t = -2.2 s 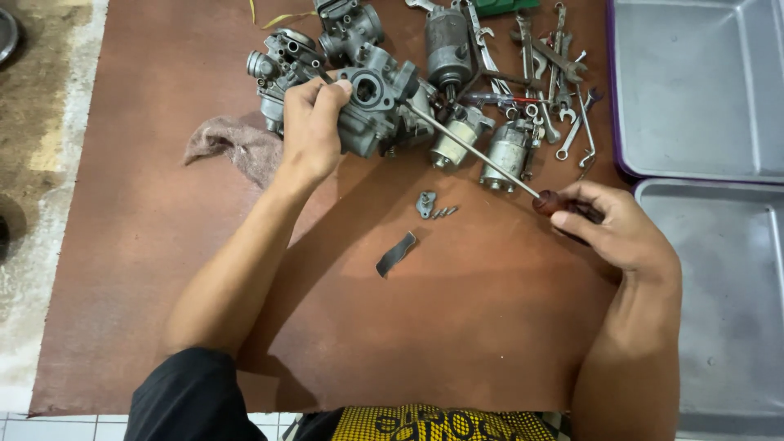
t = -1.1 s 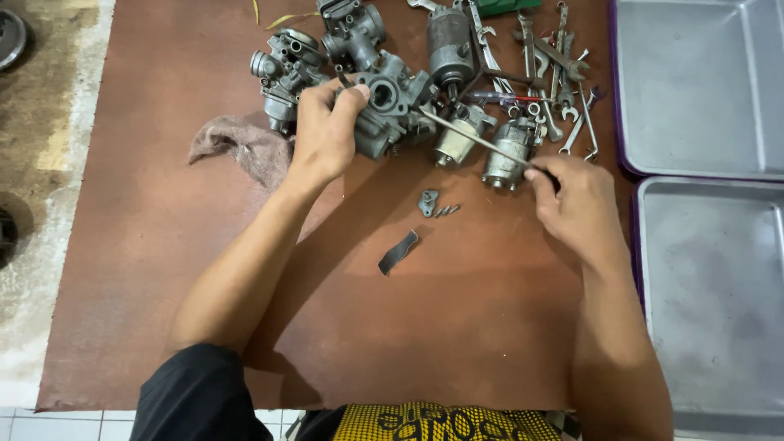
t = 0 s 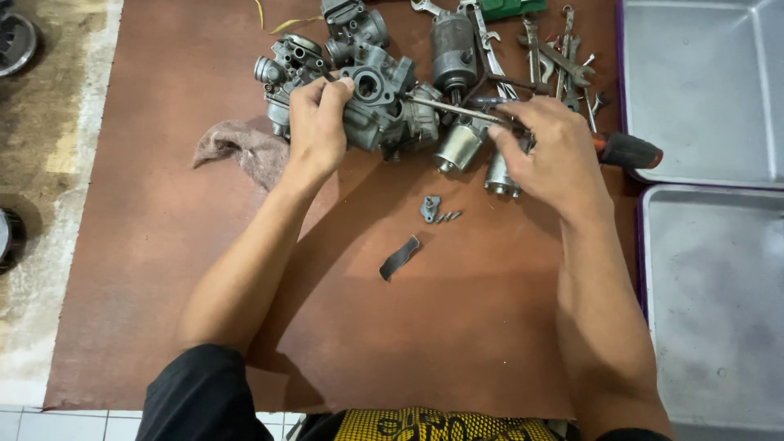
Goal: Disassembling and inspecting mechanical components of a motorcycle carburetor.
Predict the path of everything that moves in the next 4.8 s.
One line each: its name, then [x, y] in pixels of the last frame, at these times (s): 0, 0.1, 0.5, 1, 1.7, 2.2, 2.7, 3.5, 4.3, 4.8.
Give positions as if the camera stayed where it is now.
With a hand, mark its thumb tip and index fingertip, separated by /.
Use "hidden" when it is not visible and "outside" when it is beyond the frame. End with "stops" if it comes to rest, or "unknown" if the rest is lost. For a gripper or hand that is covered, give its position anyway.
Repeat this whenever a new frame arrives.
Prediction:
grey carburetor with oval flange: [371, 100] [372, 99] [370, 97] [379, 100] [390, 107] [403, 118] [413, 124] [420, 126] [418, 121] [409, 119]
long screwdriver with red and black handle: [557, 135] [558, 135] [550, 141] [552, 150] [551, 163] [559, 171] [552, 177] [554, 189] [553, 177] [549, 175]
small black round valve cover: [408, 80] [409, 78] [407, 74] [417, 77] [429, 89] [445, 101] [456, 109] [463, 113] [462, 103] [454, 93]
left hand: [341, 84]/[355, 105] [342, 84]/[355, 106] [342, 82]/[355, 103] [349, 86]/[364, 103] [370, 92]/[380, 114] [379, 94]/[385, 120] [391, 105]/[402, 121] [394, 113]/[408, 108] [389, 105]/[405, 115] [381, 97]/[388, 126]
right hand: [505, 127]/[501, 111] [503, 124]/[499, 112] [488, 123]/[488, 111] [483, 131]/[483, 118] [464, 126]/[464, 126] [458, 125]/[455, 122] [455, 124]/[452, 135] [453, 133]/[458, 131] [456, 124]/[460, 128] [449, 124]/[455, 122]

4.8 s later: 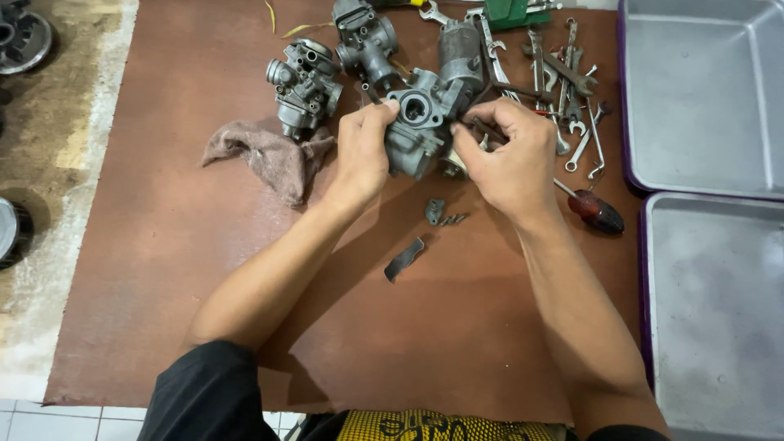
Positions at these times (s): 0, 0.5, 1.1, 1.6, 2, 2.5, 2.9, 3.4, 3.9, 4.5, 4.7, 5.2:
long screwdriver with red and black handle: [555, 181] [556, 182] [559, 184] [560, 183] [561, 185] [559, 187] [551, 216] [550, 214] stops
small black round valve cover: [462, 99] [458, 99] [461, 99] [463, 98] [462, 99] [458, 96] [457, 91] [457, 88] [458, 96] [467, 102] [467, 105] [480, 104]
left hand: [390, 102]/[396, 130] [387, 99]/[393, 128] [389, 101]/[395, 130] [391, 102]/[395, 130] [389, 104]/[394, 130] [384, 96]/[388, 126] [378, 97]/[393, 123] [376, 98]/[396, 124] [378, 103]/[398, 127] [392, 110]/[406, 135] [392, 111]/[408, 134] [378, 100]/[409, 112]
right hand: [457, 129]/[463, 127] [460, 127]/[462, 126] [463, 128]/[464, 127] [459, 130]/[463, 123] [461, 131]/[465, 127] [463, 150]/[461, 139] [454, 227]/[454, 226] [463, 217]/[456, 208] [455, 199]/[458, 184] [450, 125]/[473, 85] [455, 128]/[473, 88] [483, 126]/[498, 79]

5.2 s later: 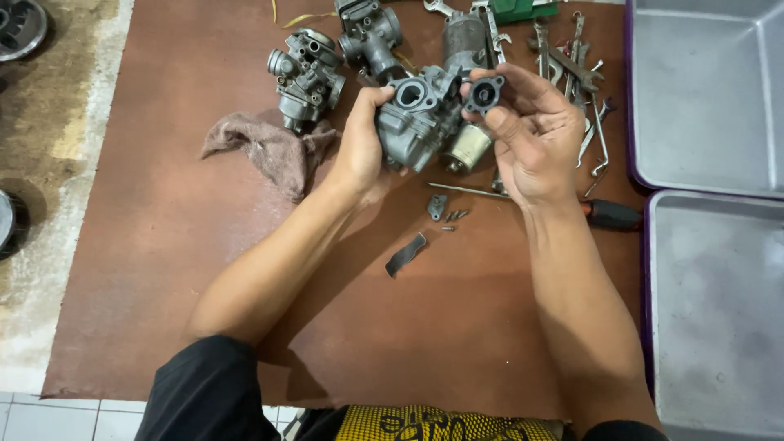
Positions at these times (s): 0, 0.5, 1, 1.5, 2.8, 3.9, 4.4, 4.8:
grey carburetor with oval flange: [414, 118] [413, 118] [411, 121] [410, 120] [409, 120] [406, 119] [416, 128] [428, 138]
small black round valve cover: [484, 94] [492, 101] [497, 107] [497, 112] [508, 91] [469, 226] [473, 232] [473, 232]
left hand: [380, 89]/[411, 103] [380, 87]/[413, 103] [379, 89]/[416, 102] [382, 81]/[408, 106] [377, 89]/[413, 105] [378, 77]/[410, 109] [389, 85]/[409, 114] [407, 98]/[418, 124]
right hand: [486, 117]/[502, 69] [503, 118]/[509, 73] [512, 126]/[513, 79] [508, 126]/[511, 83] [519, 107]/[525, 75] [470, 236]/[475, 220] [474, 118]/[470, 114] [481, 120]/[479, 127]

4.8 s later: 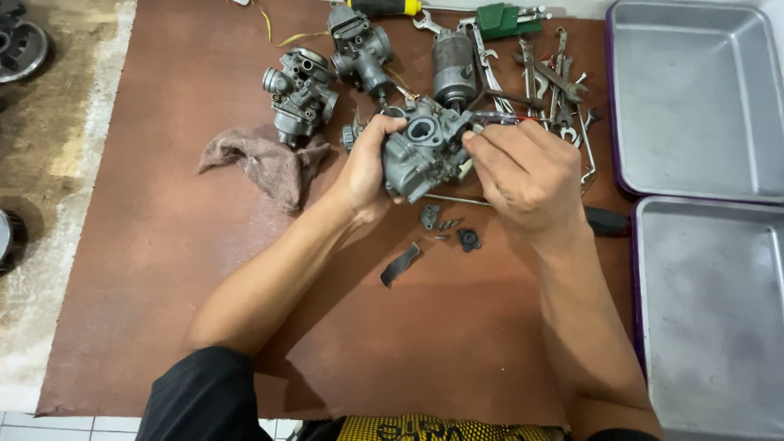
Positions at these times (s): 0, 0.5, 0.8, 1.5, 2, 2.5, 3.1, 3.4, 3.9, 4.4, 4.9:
grey carburetor with oval flange: [423, 151] [428, 154] [425, 150] [431, 149] [432, 155] [428, 148] [408, 134] [403, 135] [403, 131] [406, 139] [407, 139]
clear tester screwdriver with red cap: [499, 118] [499, 118] [499, 118] [499, 118] [499, 118] [499, 118] [499, 118] [492, 121] [529, 100] [640, 76] [574, 97]
left hand: [401, 113]/[412, 138] [411, 116]/[417, 144] [408, 114]/[413, 141] [412, 122]/[412, 152] [421, 124]/[419, 156] [410, 123]/[410, 153] [385, 101]/[399, 133] [383, 89]/[393, 123] [373, 98]/[397, 122] [377, 105]/[404, 122] [378, 107]/[408, 123]
right hand: [472, 133]/[470, 140] [471, 146]/[474, 140] [469, 140]/[471, 138] [469, 144]/[472, 148] [476, 150]/[479, 158] [468, 145]/[472, 150] [558, 120]/[547, 110] [527, 129]/[523, 120] [560, 122]/[561, 114] [563, 96]/[573, 72] [509, 109]/[541, 79]

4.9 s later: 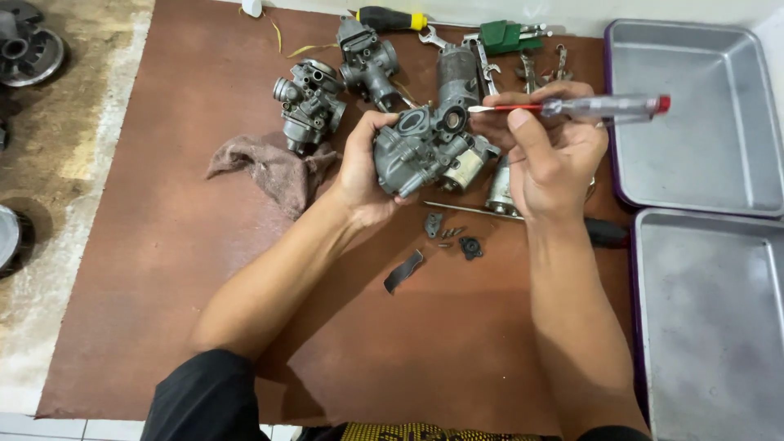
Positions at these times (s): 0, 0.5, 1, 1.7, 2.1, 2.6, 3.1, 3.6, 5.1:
clear tester screwdriver with red cap: [582, 107] [572, 145] [570, 152] [572, 147] [577, 168] [541, 184] [517, 197] [537, 169] [524, 185]
right hand: [516, 120]/[546, 93] [509, 136]/[538, 121] [494, 132]/[520, 136] [492, 131]/[519, 134] [493, 139]/[526, 137] [466, 146]/[488, 150] [466, 150]/[472, 161] [462, 142]/[482, 147] [460, 147]/[473, 153]

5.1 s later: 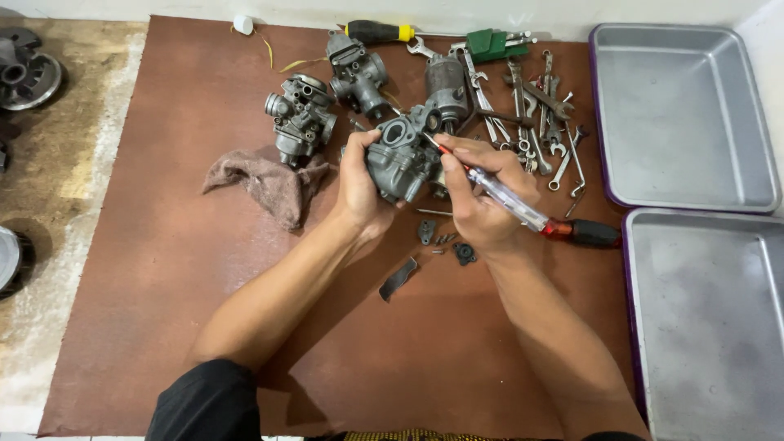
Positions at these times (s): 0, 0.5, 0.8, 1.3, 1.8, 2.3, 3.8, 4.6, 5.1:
grey carburetor with oval flange: [401, 154] [404, 155] [405, 155] [405, 155] [409, 158] [408, 155] [417, 158] [425, 161] [418, 159]
clear tester screwdriver with red cap: [495, 189] [474, 206] [471, 208] [501, 183] [519, 179] [473, 213] [502, 181] [514, 172] [517, 171]
left hand: [373, 120]/[395, 141] [378, 125]/[398, 146] [378, 125]/[396, 145] [378, 124]/[394, 144] [382, 124]/[400, 146] [382, 120]/[398, 143] [392, 120]/[396, 144] [400, 121]/[410, 149] [394, 127]/[401, 152]
right hand: [444, 154]/[457, 159] [437, 153]/[445, 162] [433, 151]/[441, 163] [452, 150]/[461, 156] [456, 149]/[470, 159] [441, 153]/[449, 166] [446, 148]/[450, 144] [465, 138]/[461, 140] [448, 142]/[453, 136]

